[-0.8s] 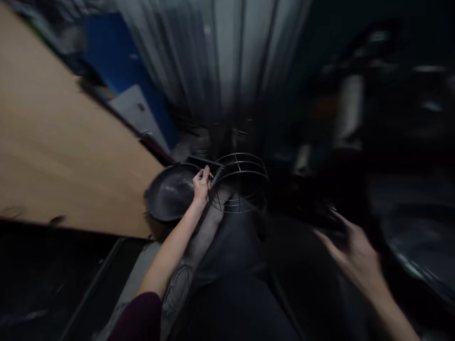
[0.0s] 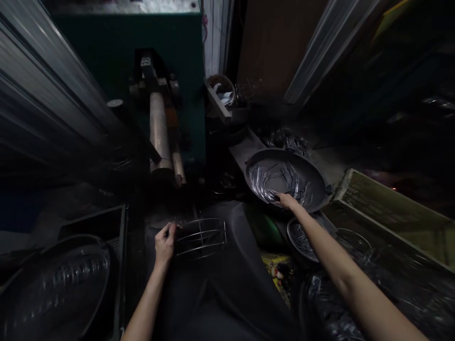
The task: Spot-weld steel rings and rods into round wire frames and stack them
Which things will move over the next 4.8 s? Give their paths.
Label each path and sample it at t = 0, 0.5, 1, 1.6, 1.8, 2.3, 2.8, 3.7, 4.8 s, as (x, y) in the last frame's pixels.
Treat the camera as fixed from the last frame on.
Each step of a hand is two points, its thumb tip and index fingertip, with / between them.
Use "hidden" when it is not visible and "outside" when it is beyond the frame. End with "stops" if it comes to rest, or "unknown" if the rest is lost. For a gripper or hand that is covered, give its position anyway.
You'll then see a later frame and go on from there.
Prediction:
round wire basket frame: (200, 238) (200, 239) (200, 239) (206, 236) (207, 233) (192, 215) (189, 211) (184, 212) (186, 208)
U-shaped steel wire: hidden (281, 172) (126, 254) (143, 222) (146, 231) (114, 215) (116, 212) (135, 205) (182, 187)
left hand: (176, 224)/(180, 230) (212, 216)/(217, 205) (205, 232)/(214, 237) (195, 254)/(182, 222) (188, 241)/(176, 222) (177, 218)/(154, 199) (175, 214)/(153, 192) (171, 208)/(153, 186) (171, 206)/(158, 190)
right hand: (276, 201)/(274, 198) (288, 156)/(288, 164) (200, 185)/(205, 190) (188, 200)/(193, 201) (180, 197)/(187, 194) (170, 175)/(179, 173) (171, 173)/(180, 172) (170, 167)/(177, 167) (177, 173)/(178, 176)

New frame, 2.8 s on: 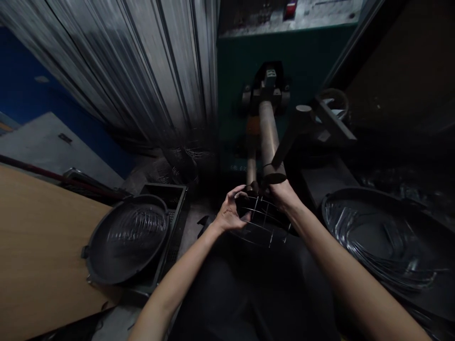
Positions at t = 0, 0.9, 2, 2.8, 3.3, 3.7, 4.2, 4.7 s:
U-shaped steel wire: (258, 197) (278, 198) (268, 192) (274, 200) (274, 200) (274, 200) hidden hidden
U-shaped steel wire: hidden hidden hidden hidden (452, 242) (376, 225) (286, 187) (278, 182)
left hand: (249, 214)/(242, 186) (247, 207)/(242, 181) (245, 205)/(243, 185) (215, 239)/(205, 221) (364, 291)/(370, 267) (335, 264)/(338, 271) (251, 213)/(247, 175) (245, 211)/(240, 180)
right hand: (260, 174)/(265, 176) (259, 169)/(263, 170) (248, 175)/(246, 178) unknown

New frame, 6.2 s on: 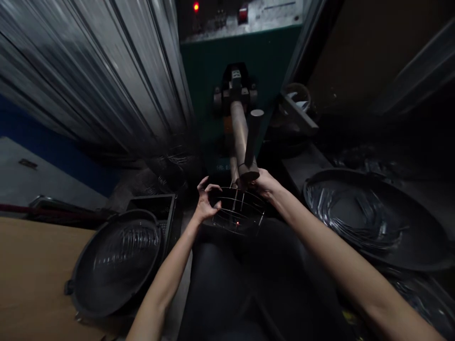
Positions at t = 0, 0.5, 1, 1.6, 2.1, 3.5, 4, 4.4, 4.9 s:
round wire basket frame: (237, 210) (268, 271) (263, 284) (261, 276) (258, 273) (252, 210) (252, 207) (251, 206) (244, 208)
U-shaped steel wire: (244, 195) (269, 194) (262, 220) (267, 230) (267, 222) hidden hidden hidden hidden
left hand: (223, 202)/(209, 179) (265, 293)/(287, 276) (286, 252)/(286, 245) (271, 232)/(268, 233) (250, 267)/(251, 245) (242, 215)/(235, 194) (241, 212)/(234, 190) (240, 208)/(234, 189) (232, 208)/(220, 189)
right hand: (241, 175)/(247, 173) (284, 210)/(288, 210) (263, 209)/(255, 208) (264, 208)/(253, 193) (257, 250)/(258, 254) (245, 181)/(251, 181) (244, 180)/(249, 181) (241, 180)/(248, 180) (247, 175)/(255, 178)

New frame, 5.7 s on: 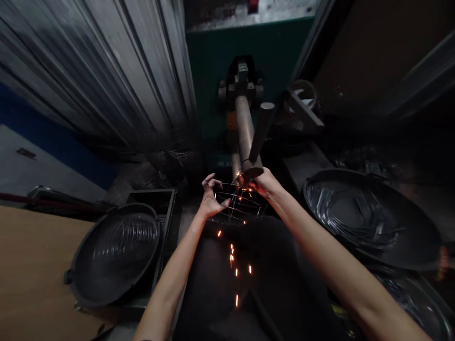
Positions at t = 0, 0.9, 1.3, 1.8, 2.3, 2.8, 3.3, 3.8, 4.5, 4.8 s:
round wire basket frame: (238, 205) (252, 229) (278, 296) (268, 323) (270, 320) (270, 319) (263, 302) (267, 300) (268, 305) (273, 317)
left hand: (229, 199)/(220, 182) (259, 227)/(262, 236) (246, 256)/(250, 262) (243, 241)/(248, 233) (240, 240)/(243, 233) (239, 226)/(243, 216) (231, 203)/(235, 194) (233, 194)/(234, 189) (235, 196)/(236, 195) (235, 228)/(235, 235)
right hand: (242, 170)/(248, 170) (259, 253)/(254, 256) (330, 270)/(302, 247) (304, 266)/(293, 256) (292, 251)/(281, 231) (281, 232)/(272, 217) (269, 205)/(253, 191) (264, 196)/(255, 188) (263, 197)/(256, 190) (277, 222)/(275, 220)

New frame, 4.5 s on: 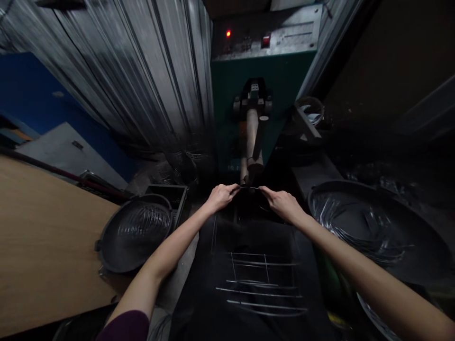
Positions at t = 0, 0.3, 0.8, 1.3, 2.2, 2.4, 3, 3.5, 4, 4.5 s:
round wire basket frame: (259, 278) (261, 284) (260, 283) (251, 244) (257, 272) (257, 294) (257, 290) (259, 277) (256, 270) (252, 270)
left hand: (240, 190)/(241, 190) (237, 212)/(237, 220) (239, 221)/(233, 227) (270, 234)/(258, 237) (235, 211)/(236, 217) (234, 204)/(237, 206) (237, 194)/(239, 191) (237, 190)/(238, 187) stops
right hand: (264, 193)/(260, 188) (274, 215)/(274, 214) (281, 224)/(276, 216) (248, 255)/(242, 247) (274, 208)/(265, 199) (271, 208)/(268, 198) (272, 200)/(266, 195) (266, 193)/(265, 193) stops

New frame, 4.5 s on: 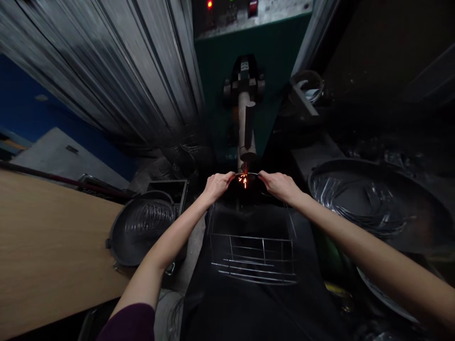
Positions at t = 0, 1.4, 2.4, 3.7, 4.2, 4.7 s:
round wire basket frame: (253, 256) (258, 272) (368, 185) hidden hidden hidden
left hand: (234, 179)/(236, 175) (239, 212)/(232, 220) (207, 226)/(206, 222) (187, 239)/(187, 237) (139, 223)/(141, 225) (186, 191)/(190, 195)
right hand: (260, 179)/(260, 178) (275, 216)/(279, 213) (380, 111)/(374, 126) unknown

